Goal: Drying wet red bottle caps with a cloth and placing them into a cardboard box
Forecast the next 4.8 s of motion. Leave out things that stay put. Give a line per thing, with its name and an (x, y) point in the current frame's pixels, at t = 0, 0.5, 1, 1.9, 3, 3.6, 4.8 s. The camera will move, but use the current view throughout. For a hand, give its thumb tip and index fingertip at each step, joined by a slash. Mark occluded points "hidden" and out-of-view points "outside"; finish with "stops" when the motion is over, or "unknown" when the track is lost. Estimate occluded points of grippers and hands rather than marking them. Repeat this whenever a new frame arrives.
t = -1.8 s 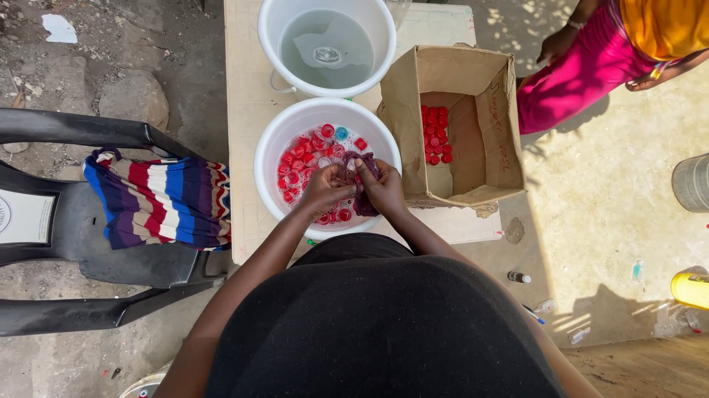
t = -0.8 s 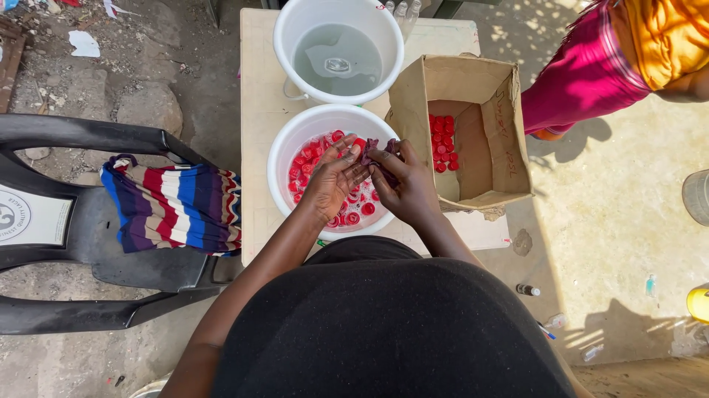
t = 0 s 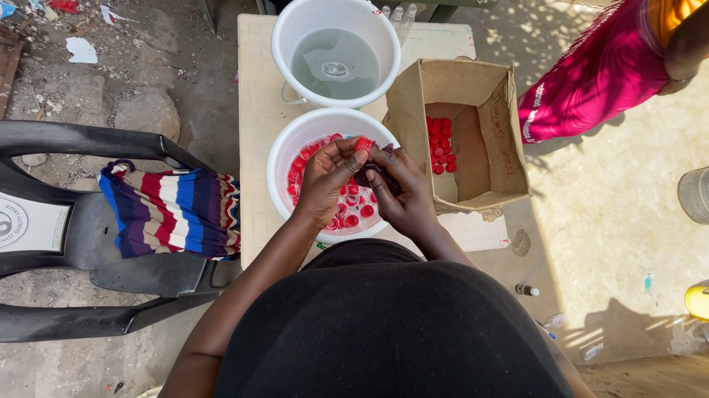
purple cloth: (380, 172) (382, 190) (404, 177) (358, 171) (362, 159) (307, 143) (381, 178)
red bottle cap: (363, 146) (359, 139) (396, 153) hidden hidden hidden hidden
left hand: (368, 153)/(366, 142) (355, 146)/(366, 127) (361, 140)/(388, 146) (346, 152)/(366, 159) (353, 145)/(366, 149) (293, 129)/(300, 133) (340, 162)/(327, 144)
right hand: (368, 172)/(365, 152) (390, 148)/(380, 160) (381, 164)/(389, 141) (433, 137)/(443, 132) (422, 149)/(419, 145) (439, 103)/(441, 106) (366, 184)/(373, 176)

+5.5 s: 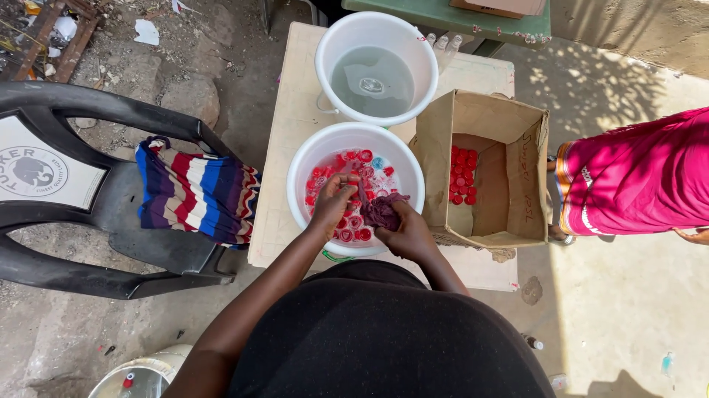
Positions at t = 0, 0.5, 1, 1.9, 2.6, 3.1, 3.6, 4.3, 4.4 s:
purple cloth: (381, 210) (377, 206) (370, 212) (395, 219) (397, 199) (388, 204) (399, 227) (394, 227) (389, 229)
red bottle cap: hidden hidden hidden (377, 186) (379, 198) (383, 206) (388, 214) (388, 198) (381, 192)
left hand: (353, 185)/(356, 179) (363, 174)/(363, 175) (370, 174)/(370, 190) (385, 196)/(378, 178) (386, 207)/(376, 172) (387, 205)/(373, 169) (394, 227)/(384, 172) (395, 209)/(391, 170) (387, 201)/(383, 164)
right hand: (377, 237)/(379, 226) (378, 225)/(374, 196) (375, 236)/(368, 190) (385, 199)/(381, 191) (384, 199)/(384, 187) (379, 198)/(377, 199) (386, 190)/(378, 197) (391, 176)/(376, 192) (388, 182)/(378, 201)

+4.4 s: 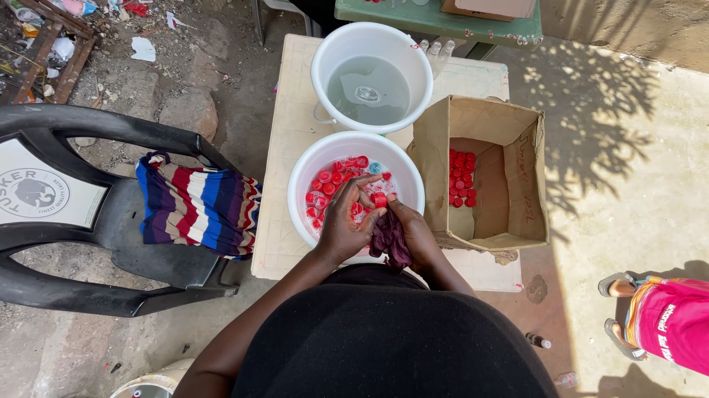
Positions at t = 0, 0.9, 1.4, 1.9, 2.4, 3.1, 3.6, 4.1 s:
purple cloth: (389, 237) (399, 217) (379, 214) (381, 220) (346, 209) (351, 205) (351, 203) (354, 195)
red bottle cap: (379, 200) (388, 200) (398, 190) (398, 203) (542, 154) hidden hidden hidden
left hand: (386, 209)/(380, 173) (390, 203)/(388, 181) (378, 185)/(395, 195) (394, 193)/(398, 209) (352, 190)/(359, 199) (356, 190)/(364, 197) (354, 188)/(361, 196) (358, 178)/(363, 184)
right hand: (386, 190)/(376, 209) (378, 213)/(385, 193) (390, 196)/(399, 179) (390, 210)/(397, 197) (533, 165)/(545, 146) (472, 205)/(473, 201) (464, 195)/(462, 198) (459, 202)/(463, 199)

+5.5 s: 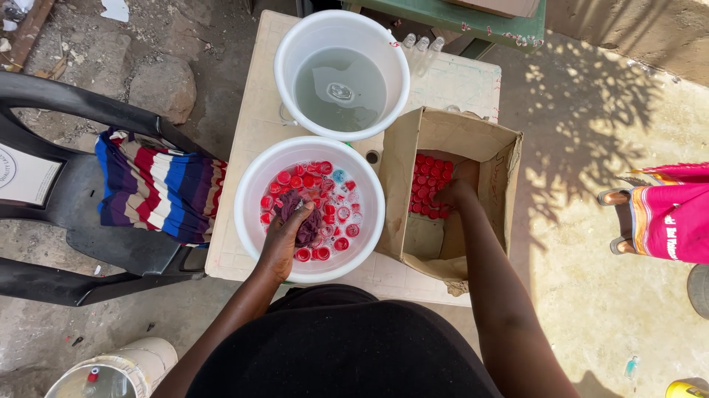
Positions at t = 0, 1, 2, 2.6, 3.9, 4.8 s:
purple cloth: (299, 217) (316, 197) (305, 194) (322, 216) (324, 218) (328, 222)
left hand: (309, 201)/(306, 199) (305, 201)/(300, 193) (283, 191)/(289, 187) (306, 185)/(338, 201) (332, 237)/(324, 233) (318, 222)/(317, 218)
right hand: (433, 198)/(443, 196) (333, 219)/(326, 200) (314, 212)/(321, 196) (315, 211)/(324, 197) (331, 211)/(323, 203) (318, 237)/(327, 225)

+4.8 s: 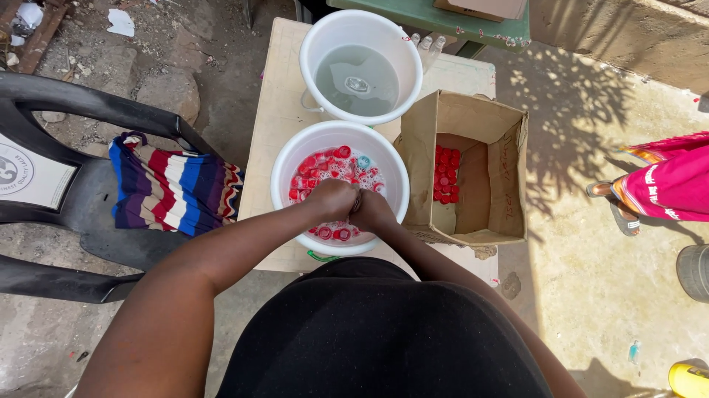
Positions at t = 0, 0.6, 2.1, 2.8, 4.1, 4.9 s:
purple cloth: (357, 201) hidden (356, 185) (354, 196) (375, 188) (422, 183)
left hand: (349, 200)/(346, 198) (356, 189)/(378, 183) (339, 170)/(350, 170) (353, 160)/(339, 154) (363, 174)/(361, 158) (327, 196)/(325, 185)
right hand: (347, 216)/(354, 206) (347, 219)/(342, 210) (362, 182)/(364, 181) (347, 190)/(349, 182) (408, 170)/(394, 163) (433, 184)/(434, 156)

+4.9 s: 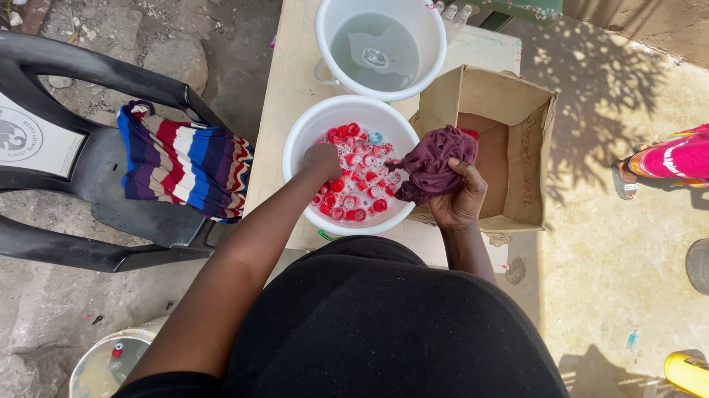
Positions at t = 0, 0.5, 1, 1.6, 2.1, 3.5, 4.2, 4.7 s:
purple cloth: (435, 164) (431, 169) (401, 177) (379, 202) (393, 169) (388, 193) (390, 174) (395, 201)
red bottle cap: hidden (351, 156) (368, 160) (375, 145) (369, 146) (373, 144) (374, 168) (375, 157)
left hand: (335, 173)/(333, 161) (356, 164)/(353, 154) (365, 157)/(369, 156) (382, 152)/(381, 134) (375, 157)/(374, 123) (377, 154)/(384, 133) (376, 178)/(375, 118) (377, 169)/(384, 116)
right hand: (447, 165)/(451, 136) (441, 155)/(437, 139) (410, 150)/(401, 152) (378, 162)/(368, 167) (382, 172)/(385, 155) (389, 178)/(380, 155) (380, 155)/(380, 156) (376, 174)/(382, 159)

